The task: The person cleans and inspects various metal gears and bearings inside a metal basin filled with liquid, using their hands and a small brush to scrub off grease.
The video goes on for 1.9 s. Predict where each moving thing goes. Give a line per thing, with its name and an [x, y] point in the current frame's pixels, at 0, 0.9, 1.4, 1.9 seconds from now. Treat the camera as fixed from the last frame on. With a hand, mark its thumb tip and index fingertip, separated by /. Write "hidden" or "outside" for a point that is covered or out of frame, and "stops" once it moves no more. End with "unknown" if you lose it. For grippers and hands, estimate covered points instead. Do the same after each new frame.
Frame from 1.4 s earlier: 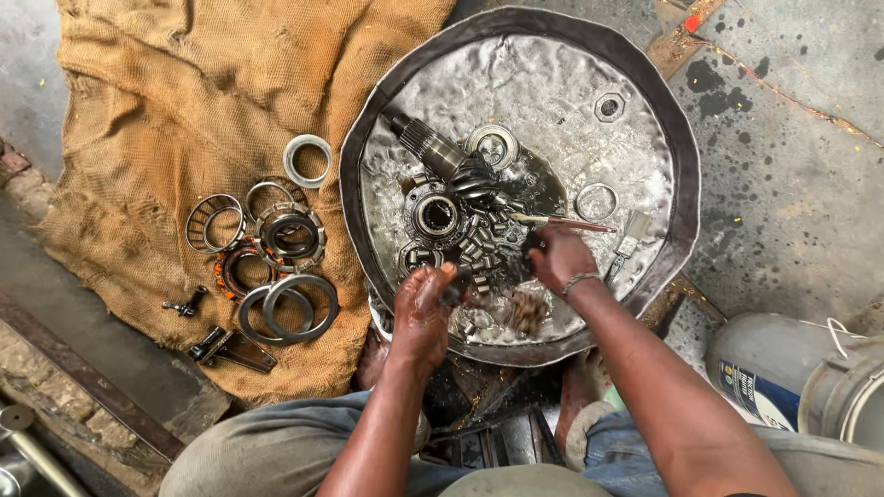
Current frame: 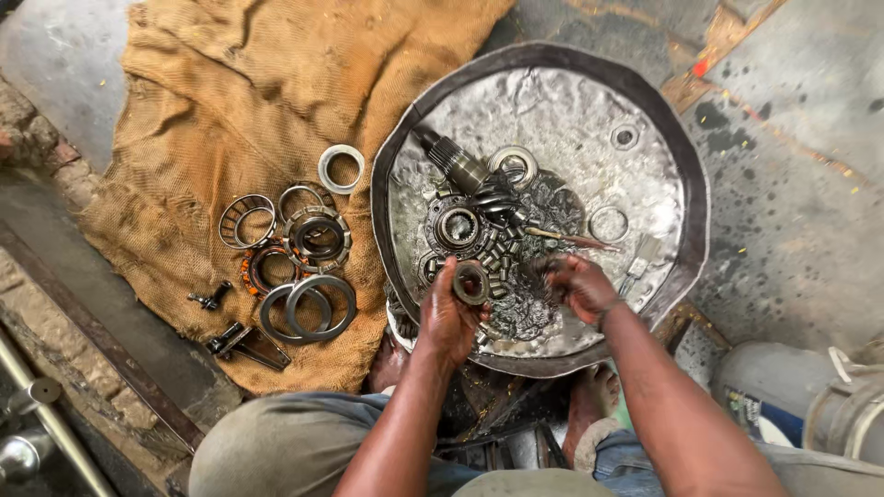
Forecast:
small round metal gear: [471, 283] [496, 275] [527, 281] [532, 287]
left hand: [444, 261]/[474, 266] [504, 242]/[518, 251] [517, 254]/[523, 254] [521, 286]/[515, 241]
right hand: [548, 278]/[545, 268] [473, 255]/[478, 266] [526, 318]/[525, 294] [555, 286]/[556, 289]

